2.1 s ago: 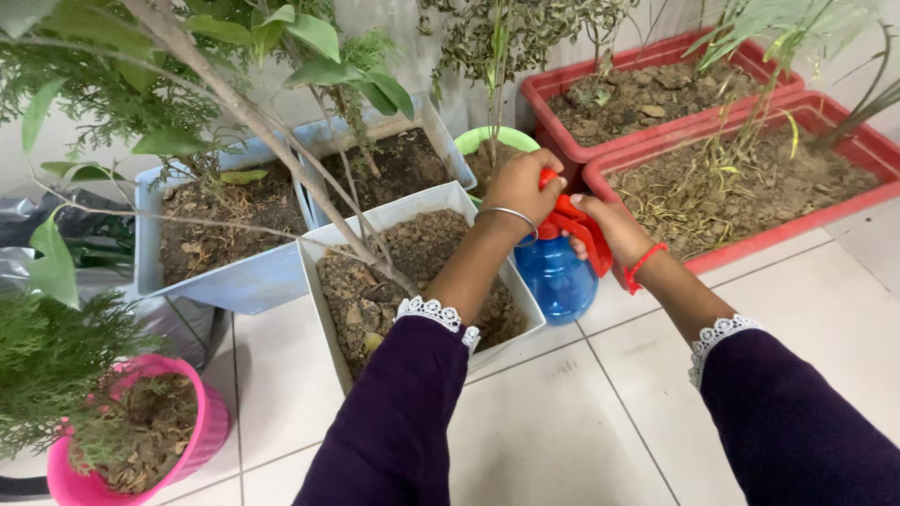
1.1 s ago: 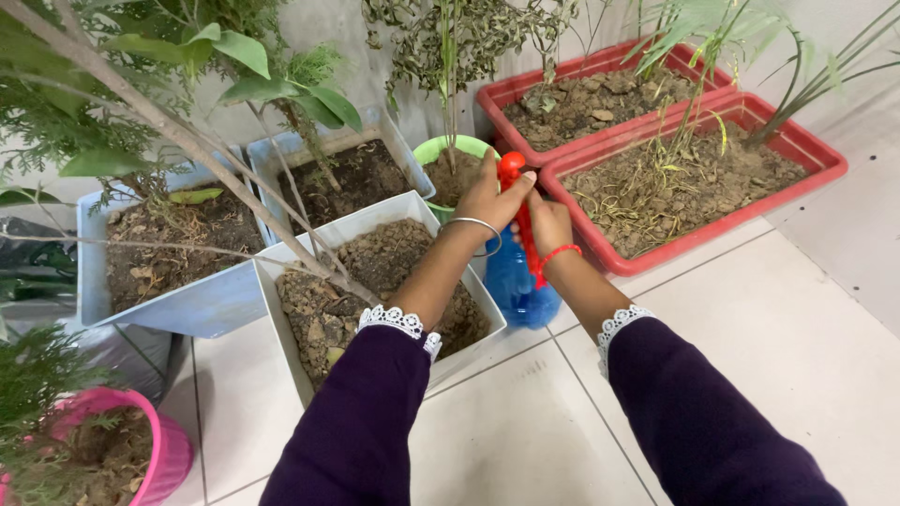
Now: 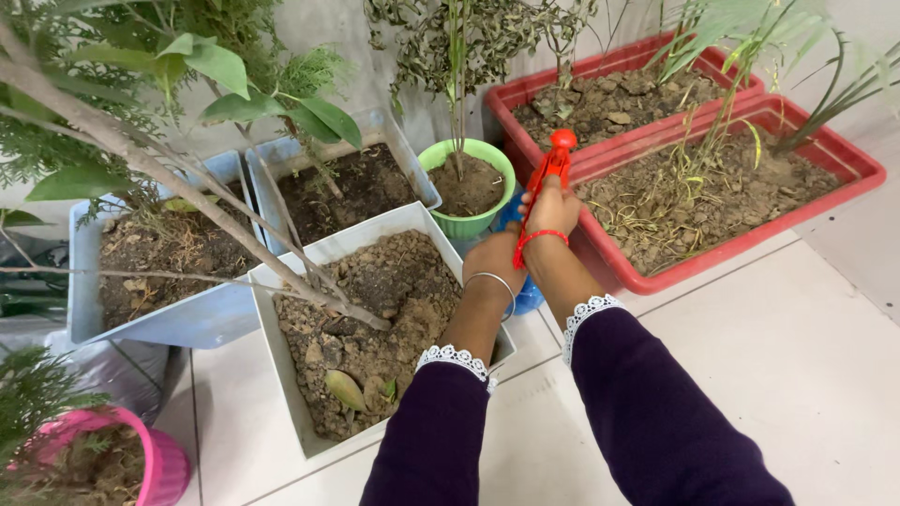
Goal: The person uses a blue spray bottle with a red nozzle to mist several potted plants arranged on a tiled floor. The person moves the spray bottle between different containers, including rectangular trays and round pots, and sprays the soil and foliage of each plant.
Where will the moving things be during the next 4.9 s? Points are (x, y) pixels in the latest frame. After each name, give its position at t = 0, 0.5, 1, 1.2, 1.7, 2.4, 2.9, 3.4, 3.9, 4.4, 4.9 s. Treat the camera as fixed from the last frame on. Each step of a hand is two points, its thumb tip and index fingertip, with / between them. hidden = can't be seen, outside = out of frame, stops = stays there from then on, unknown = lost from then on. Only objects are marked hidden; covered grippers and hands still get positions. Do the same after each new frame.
blue spray bottle with red pump top: (525, 221) (521, 225) (517, 218) (520, 219) (524, 227) (535, 230) stops
left hand: (525, 246)/(515, 236) (519, 251)/(514, 238) (521, 245)/(514, 236) (520, 248)/(513, 236) (527, 237)/(517, 245) (534, 242)/(518, 259) (533, 232)/(521, 251) (530, 240)/(516, 248) (529, 256)/(517, 253) (525, 260)/(518, 256) (513, 261)/(515, 256)

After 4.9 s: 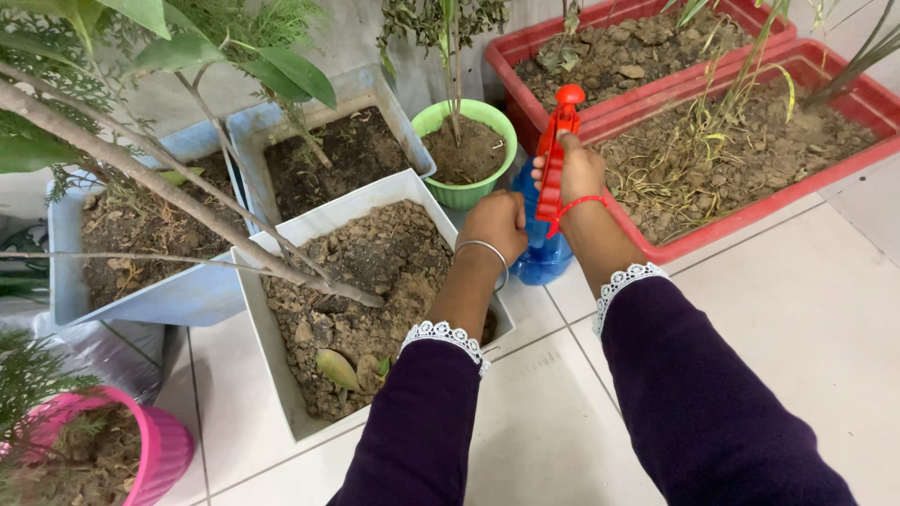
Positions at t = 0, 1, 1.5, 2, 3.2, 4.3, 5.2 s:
left hand: (515, 232)/(517, 227) (508, 231)/(516, 226) (509, 230)/(515, 224) (511, 231)/(517, 224) (529, 211)/(518, 207) (533, 218)/(525, 205) (534, 217)/(526, 219)
right hand: (566, 130)/(549, 146) (576, 129)/(554, 147) (578, 125)/(552, 148) (572, 134)/(553, 149) (573, 140)/(555, 147) (570, 136)/(553, 151) (554, 144)/(542, 153)

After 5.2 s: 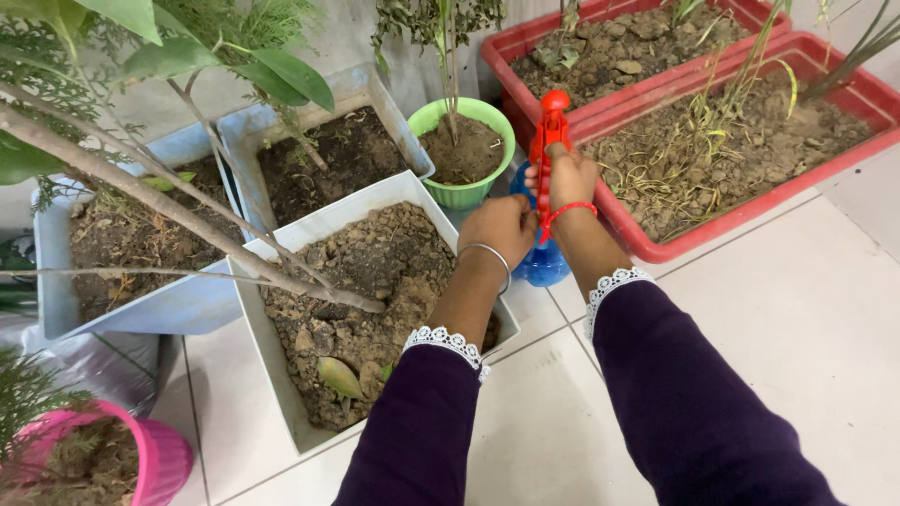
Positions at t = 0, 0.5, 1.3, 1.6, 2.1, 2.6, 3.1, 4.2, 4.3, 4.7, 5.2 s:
blue spray bottle with red pump top: (540, 201) (546, 210) (579, 240) (611, 302) (650, 314) (731, 323) (728, 321) (702, 307) (702, 310) (726, 306) (740, 311)
left hand: (534, 217)/(526, 219) (538, 219)/(531, 221) (620, 142)/(597, 127) (652, 116)/(638, 119) (778, 221)/(754, 212) (710, 292)/(757, 236) (715, 268)/(745, 225) (690, 268)/(717, 220) (688, 269)/(722, 226) (702, 273)/(764, 211) (725, 271)/(762, 220)
right hand: (552, 143)/(540, 151) (560, 150)/(543, 161) (620, 181)/(593, 212) (624, 261)/(610, 288) (698, 273)/(664, 301) (742, 266)/(721, 298) (740, 262)/(718, 283) (726, 263)/(697, 280) (717, 267)/(696, 276) (727, 250)/(700, 270) (749, 241)/(730, 276)

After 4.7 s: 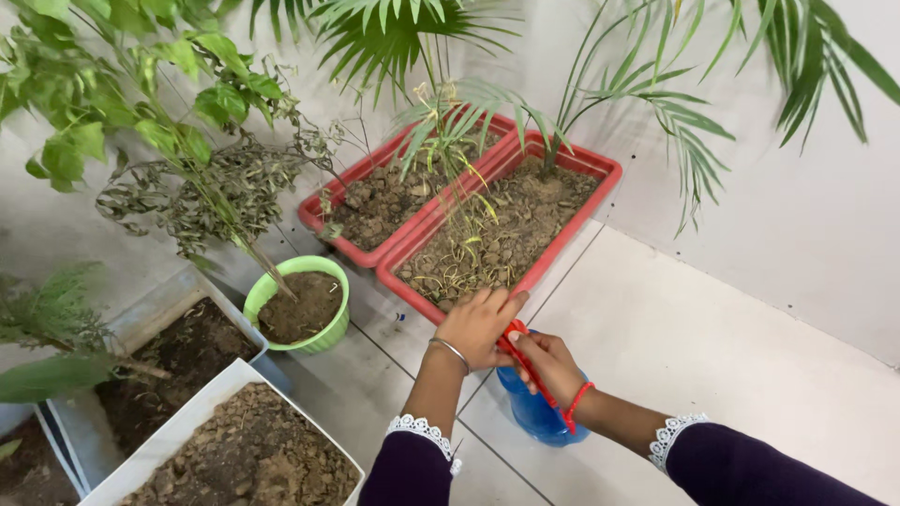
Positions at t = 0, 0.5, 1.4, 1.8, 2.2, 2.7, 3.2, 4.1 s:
left hand: (506, 363)/(521, 299) (520, 356)/(523, 306) (522, 362)/(531, 279) (523, 362)/(531, 272) (523, 359)/(528, 271) (523, 356)/(528, 272) (523, 358)/(512, 312) (521, 356)/(512, 312)
right hand: (517, 335)/(509, 357) (523, 325)/(527, 357) (528, 336)/(526, 359) (525, 327)/(528, 359) (534, 335)/(530, 354) (536, 329)/(532, 353) (530, 324)/(531, 357) (537, 337)/(529, 353)

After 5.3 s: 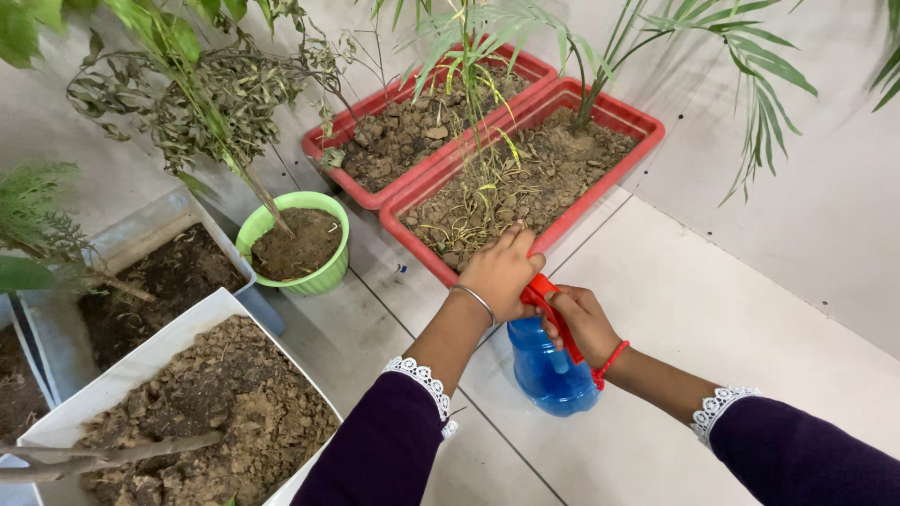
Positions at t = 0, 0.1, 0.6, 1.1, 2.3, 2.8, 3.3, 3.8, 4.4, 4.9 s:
left hand: (534, 311)/(533, 269) (533, 313)/(532, 270) (529, 311)/(528, 270) (511, 295)/(520, 273) (540, 308)/(544, 268) (540, 309)/(544, 262) (537, 309)/(540, 267) (526, 305)/(531, 269) (534, 314)/(539, 272) (534, 315)/(538, 273)
right hand: (552, 293)/(542, 313) (553, 292)/(543, 311) (549, 294)/(540, 311) (547, 296)/(541, 323) (562, 292)/(546, 311) (557, 280)/(548, 311) (552, 273)/(544, 310) (548, 293)/(536, 316) (557, 299)/(546, 322) (555, 297)/(546, 322)

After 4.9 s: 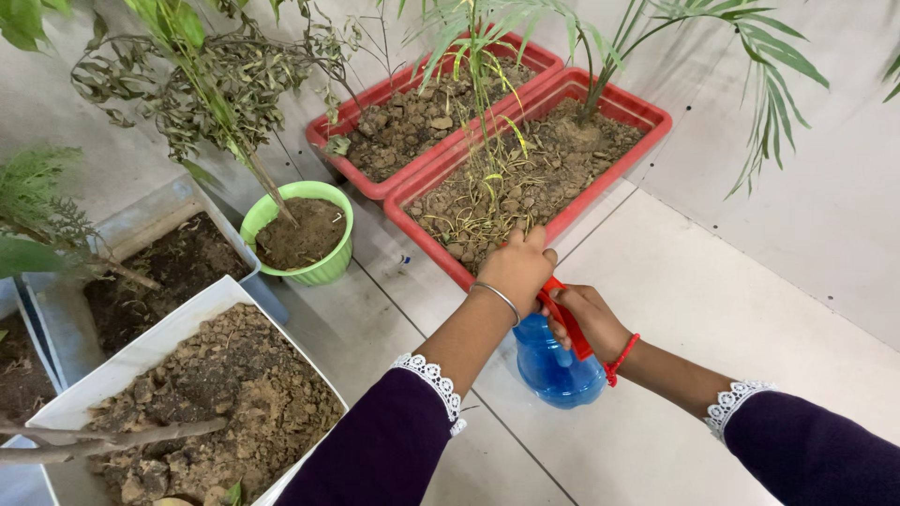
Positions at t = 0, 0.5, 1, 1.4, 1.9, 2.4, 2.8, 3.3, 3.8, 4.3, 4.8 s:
left hand: (536, 308)/(540, 266) (537, 309)/(543, 262) (535, 308)/(541, 265) (535, 308)/(540, 269) (527, 309)/(525, 261) (567, 224)/(548, 206) (586, 270)/(559, 259) (592, 274)/(559, 268) (593, 283)/(558, 280) (588, 259)/(566, 273) (587, 257)/(559, 272)

